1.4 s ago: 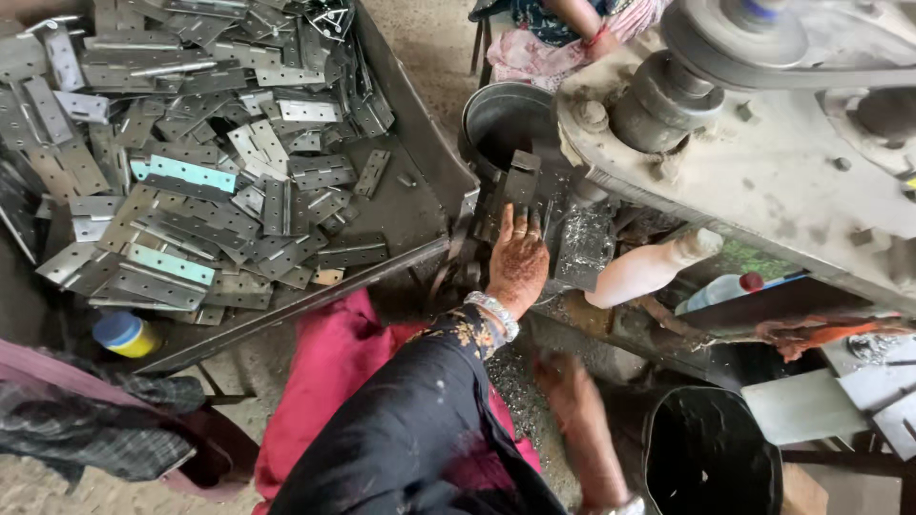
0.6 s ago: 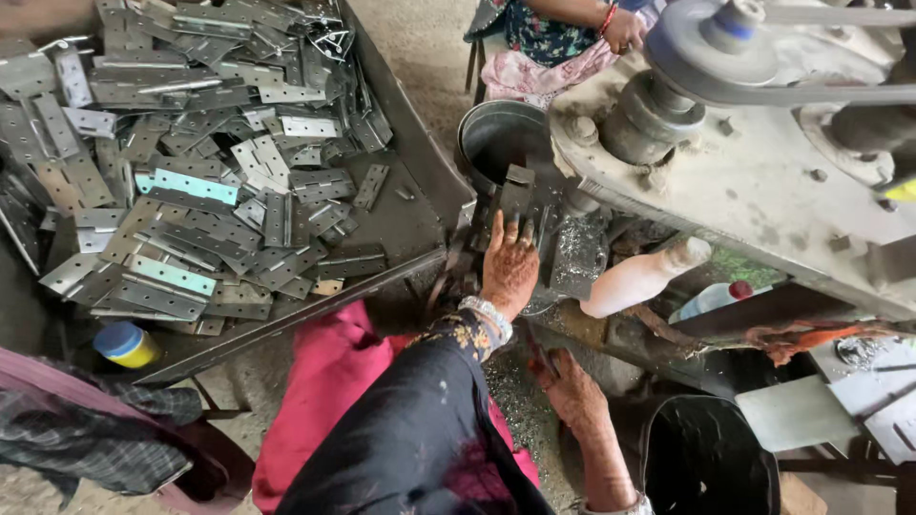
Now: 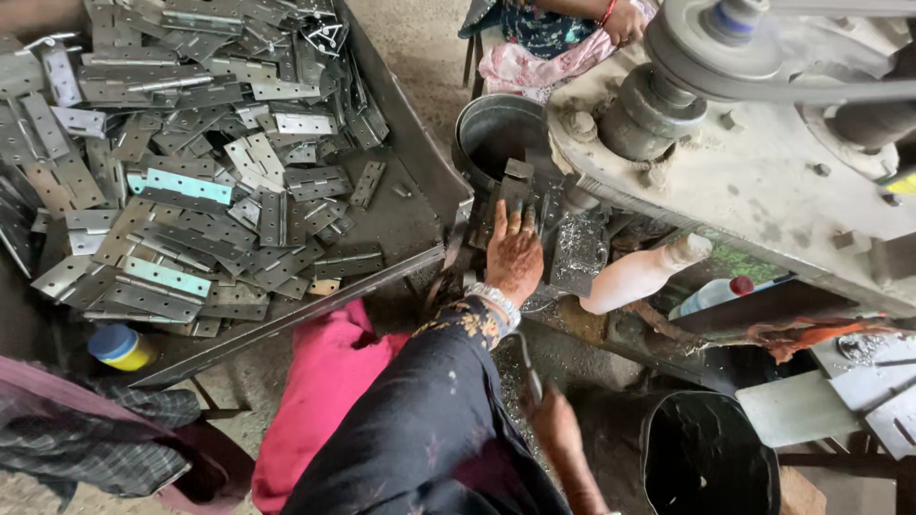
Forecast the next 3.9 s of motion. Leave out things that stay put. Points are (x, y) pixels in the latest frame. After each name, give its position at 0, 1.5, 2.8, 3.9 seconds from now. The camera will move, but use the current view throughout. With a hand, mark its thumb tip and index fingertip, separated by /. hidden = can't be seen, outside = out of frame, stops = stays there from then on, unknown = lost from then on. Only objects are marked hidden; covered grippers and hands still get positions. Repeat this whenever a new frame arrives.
metal lever handle: (532, 381) (546, 322) (547, 335) (537, 364)
steel hinge: (366, 183) (374, 200) (519, 229) (525, 220)
left hand: (535, 247)/(532, 225) (397, 209)/(394, 199) (527, 264)/(524, 256) (537, 257)/(535, 235)
right hand: (525, 387)/(547, 378) (569, 316)/(579, 302) (560, 334)/(581, 308) (533, 368)/(549, 370)

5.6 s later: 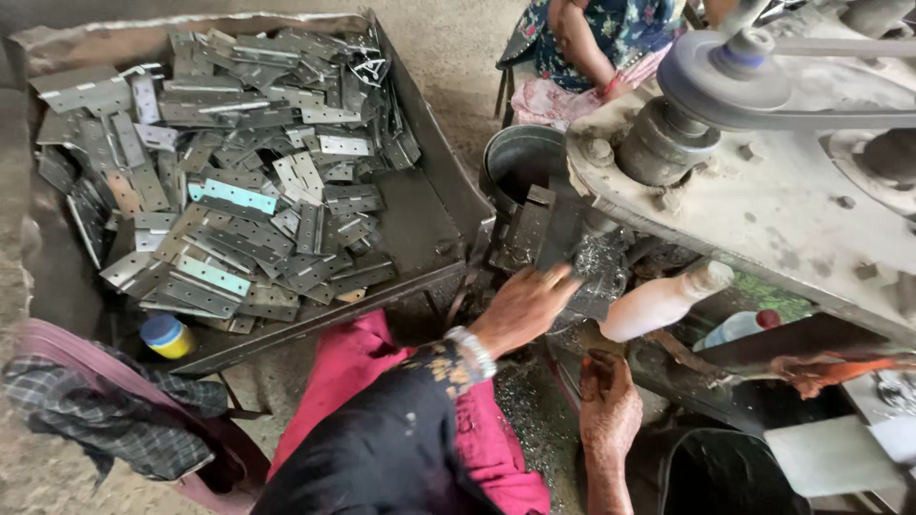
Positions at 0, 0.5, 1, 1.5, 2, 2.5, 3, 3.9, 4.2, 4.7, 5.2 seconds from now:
metal lever handle: (567, 386) (557, 366) (546, 397) (550, 388) (553, 382) (562, 392) (551, 372) (552, 357) (541, 399) (543, 396) (544, 390)
steel hinge: (561, 275) (538, 274) (541, 253) (542, 247) (544, 233) hidden hidden hidden hidden hidden hidden
steel hinge: (364, 276) (364, 276) (364, 276) (364, 276) (364, 276) (364, 276) (371, 272) (538, 252) (537, 252) (531, 248) (539, 241)
left hand: (560, 306)/(568, 285) (547, 309)/(538, 279) (549, 292)/(543, 273) (545, 279)/(544, 263) (549, 271)/(547, 252) (440, 283)/(443, 280) (364, 267)/(362, 245) (542, 292)/(537, 266) (543, 293)/(538, 265) (538, 291)/(540, 259) (545, 274)/(543, 252)
right hand: (584, 360)/(598, 354) (546, 377)/(572, 356) (541, 415)/(557, 421) (544, 404)/(564, 402) (545, 410)/(569, 404) (574, 385)/(590, 372) (567, 365)/(589, 351) (563, 363)/(587, 351) (529, 412)/(549, 415) (533, 403)/(550, 406) (544, 401)/(556, 397)

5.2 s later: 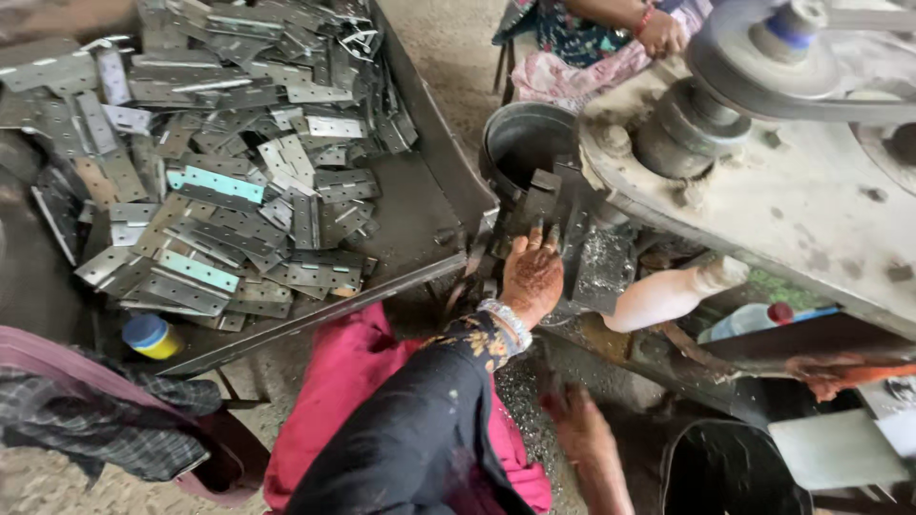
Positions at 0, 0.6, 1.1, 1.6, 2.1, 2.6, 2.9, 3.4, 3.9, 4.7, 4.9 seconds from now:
metal lever handle: (548, 383) (565, 382) (562, 359) (551, 365) (549, 381) (550, 384) (549, 399) (560, 380) (565, 374) (561, 362) (559, 362)
steel hinge: (547, 232) (535, 268) (565, 269) (554, 235) (553, 235) (553, 233) (550, 228) (562, 205) hidden hidden hidden
left hand: (552, 266)/(550, 243) (550, 312)/(546, 275) (577, 287)/(561, 284) (560, 277)/(552, 258) (557, 277)/(552, 250) (552, 268)/(552, 243) (555, 264)/(551, 247) (527, 285)/(524, 275) (368, 228)/(324, 191) (372, 250)/(376, 239) (370, 242)/(373, 235)
right hand: (548, 395)/(560, 391) (580, 366)/(602, 350) (569, 362)/(595, 348) (545, 387)/(567, 380) (542, 388)/(552, 390) (534, 393)/(555, 395) (537, 397)/(555, 394) (540, 396)/(567, 389) (589, 351)/(608, 333) (577, 369)/(592, 349) (575, 366)/(592, 352)

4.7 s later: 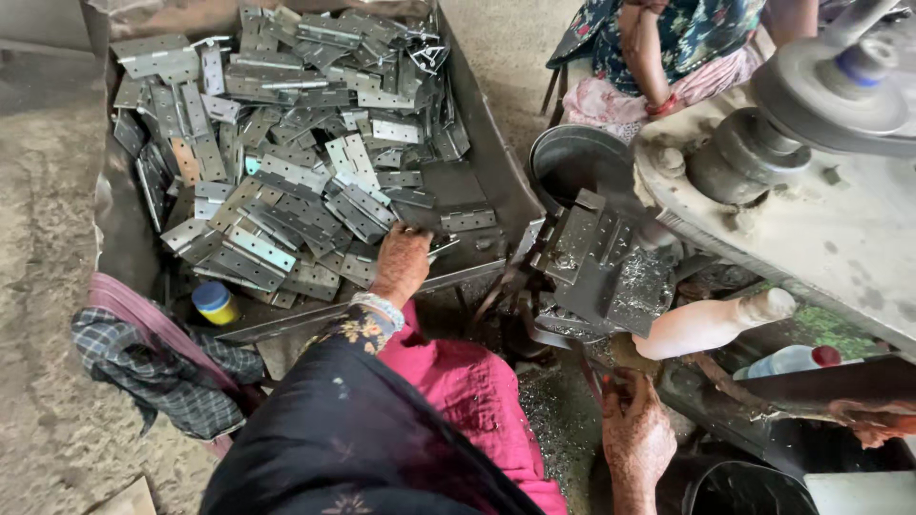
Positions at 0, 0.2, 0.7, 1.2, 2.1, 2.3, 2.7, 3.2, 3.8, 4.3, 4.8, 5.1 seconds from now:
metal lever handle: (594, 381) (592, 380) (590, 376) (581, 394) (581, 410) (585, 402) (591, 391) (583, 410) (598, 398) (599, 389) (593, 383) (585, 412)
steel hinge: (438, 248) (438, 245) (593, 301) (595, 259) (596, 258) (597, 261) (600, 251) (606, 240) (576, 288) (590, 290) (599, 273) (601, 259)
left hand: (422, 250)/(427, 240) (422, 241)/(426, 235) (590, 320)/(597, 298) (602, 297)/(596, 271) (601, 287)/(601, 263) (597, 297)/(597, 276) (599, 287)/(600, 263) (609, 272)/(603, 258) (581, 319)/(587, 311) (591, 328)/(592, 281) (602, 313)/(599, 277) (602, 296)/(601, 267)
right hand: (609, 390)/(626, 372) (608, 386)/(627, 376) (598, 388)/(622, 373) (579, 411)/(592, 404) (575, 413)/(594, 426) (576, 415)/(590, 424) (583, 409)/(596, 421) (581, 418)/(594, 415) (617, 383)/(641, 368) (600, 394)/(633, 382) (587, 398)/(614, 386) (573, 418)/(590, 423)

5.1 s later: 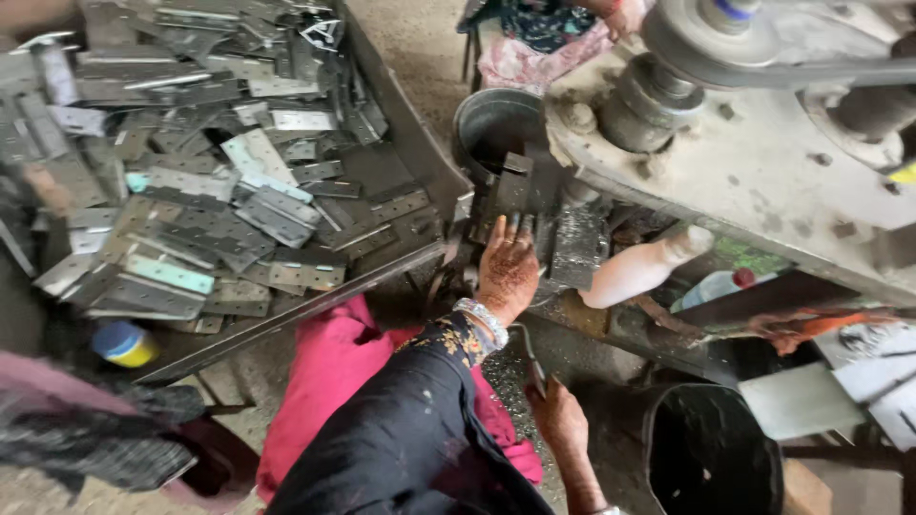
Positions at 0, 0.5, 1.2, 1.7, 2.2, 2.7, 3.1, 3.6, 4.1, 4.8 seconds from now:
metal lever handle: (537, 375) (537, 373) (537, 383) (540, 364) (544, 355) (540, 351) (527, 365) (530, 382) (528, 384) (533, 364)
steel hinge: (525, 226) (525, 225) (531, 206) hidden hidden hidden hidden hidden hidden hidden
steel hinge: (368, 242) (368, 242) (368, 242) (350, 253) (357, 232) (511, 262) (513, 238) (516, 233) (515, 224) (499, 235)
left hand: (532, 263)/(526, 234) (530, 258)/(525, 234) (540, 236)/(534, 219) (360, 257)/(346, 237) (356, 236)/(356, 221) (516, 290)/(515, 268) (519, 274)/(512, 259) (525, 263)/(521, 243) (524, 259)/(520, 239) (520, 273)/(513, 247)
right hand: (526, 384)/(543, 384) (525, 381)/(546, 378) (528, 381)/(549, 380) (555, 347)/(573, 334) (557, 347)/(571, 323) (548, 345)/(567, 328) (525, 375)/(539, 369) (522, 387)/(541, 386) (518, 392)/(538, 392) (548, 356)/(568, 336)

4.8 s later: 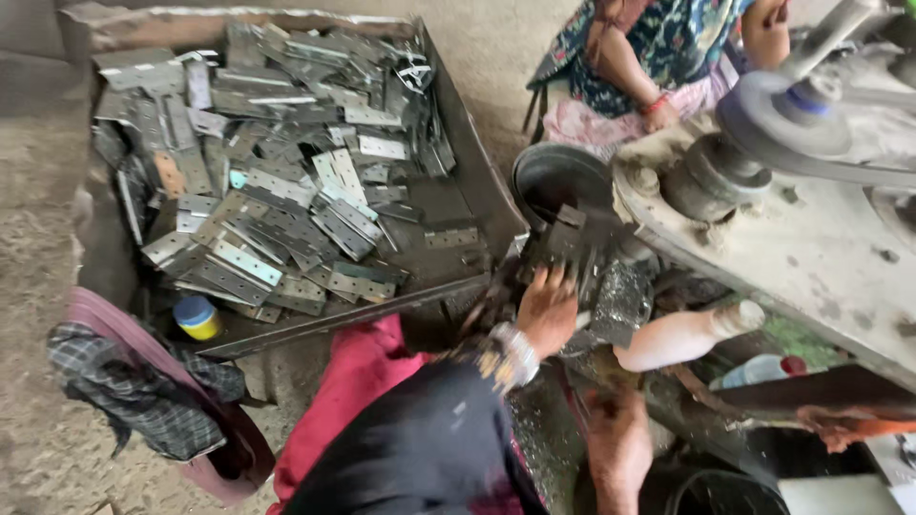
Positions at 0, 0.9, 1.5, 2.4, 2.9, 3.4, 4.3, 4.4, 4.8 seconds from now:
metal lever handle: (575, 405) (574, 392) (571, 427) (563, 426) (569, 421) (576, 411) (585, 385) stops
steel hinge: (564, 272) (566, 279) (579, 282) (576, 275) (580, 265) (526, 296) hidden hidden hidden
steel hinge: (451, 237) (451, 237) (451, 237) (451, 237) (451, 237) (451, 237) (435, 222) (431, 223) (420, 227)
left hand: (576, 313)/(572, 287) (569, 323)/(563, 305) (562, 295)/(558, 272) (580, 308)/(581, 283) (582, 294)/(586, 267) (528, 301)/(518, 298) (444, 238)/(431, 221) (445, 239)/(432, 227) (428, 243)/(427, 228)
right hand: (593, 400)/(615, 384) (566, 406)/(585, 399) (558, 442)/(576, 450) (552, 437)/(568, 445) (563, 429)/(581, 436) (590, 417)/(605, 396) (604, 374)/(613, 370) (604, 368)/(612, 365) (603, 372)/(617, 361)

